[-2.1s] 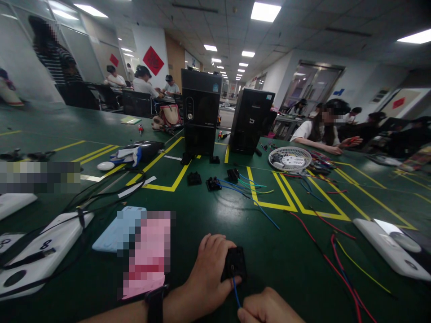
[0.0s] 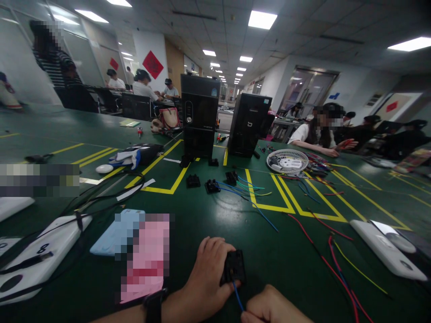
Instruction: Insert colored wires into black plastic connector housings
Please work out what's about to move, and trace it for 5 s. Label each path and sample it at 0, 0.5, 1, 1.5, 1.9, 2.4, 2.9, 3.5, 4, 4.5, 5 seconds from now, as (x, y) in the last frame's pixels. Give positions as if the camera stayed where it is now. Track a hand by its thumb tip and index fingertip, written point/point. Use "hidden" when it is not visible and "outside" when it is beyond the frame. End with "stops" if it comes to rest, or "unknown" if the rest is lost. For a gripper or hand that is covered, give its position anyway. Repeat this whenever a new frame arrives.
blue wire: (238, 296) (237, 297) (242, 288) (240, 288) (238, 294) (238, 293) (237, 292) (238, 287) (233, 292) (238, 296) (245, 289)
right hand: (241, 318)/outside (247, 317)/outside (246, 301)/(258, 316) (245, 297)/(261, 317) (247, 309)/outside (249, 304)/(255, 321) (247, 310)/outside (244, 302)/outside (235, 311)/outside (246, 318)/outside (252, 296)/(272, 322)

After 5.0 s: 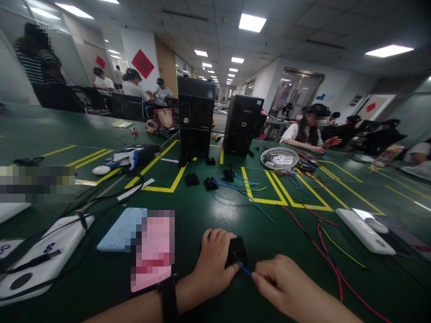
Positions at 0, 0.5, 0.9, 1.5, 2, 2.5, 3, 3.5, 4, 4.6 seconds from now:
blue wire: (246, 270) (236, 280) (240, 269) (242, 268) (240, 276) (239, 279) (239, 279) (240, 275) (243, 279) (237, 286)
right hand: (253, 274)/(271, 294) (233, 294)/(241, 316) (240, 277)/(246, 297) (243, 274)/(243, 301) (246, 287)/(241, 310) (245, 295)/(243, 318) (241, 297)/(255, 320) (244, 283)/(259, 309) (248, 291)/(265, 304) (244, 304)/(256, 320)

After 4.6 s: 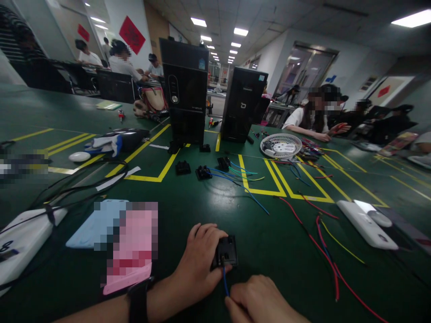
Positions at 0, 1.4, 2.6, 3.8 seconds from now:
blue wire: (226, 283) (230, 283) (326, 227) (234, 201)
left hand: (223, 264)/(229, 240) (224, 266)/(229, 240) (224, 262)/(228, 239) (222, 252)/(234, 253)
right hand: (231, 303)/(243, 319) (238, 300)/(250, 316) (326, 239)/(309, 252) (204, 168)/(205, 166)

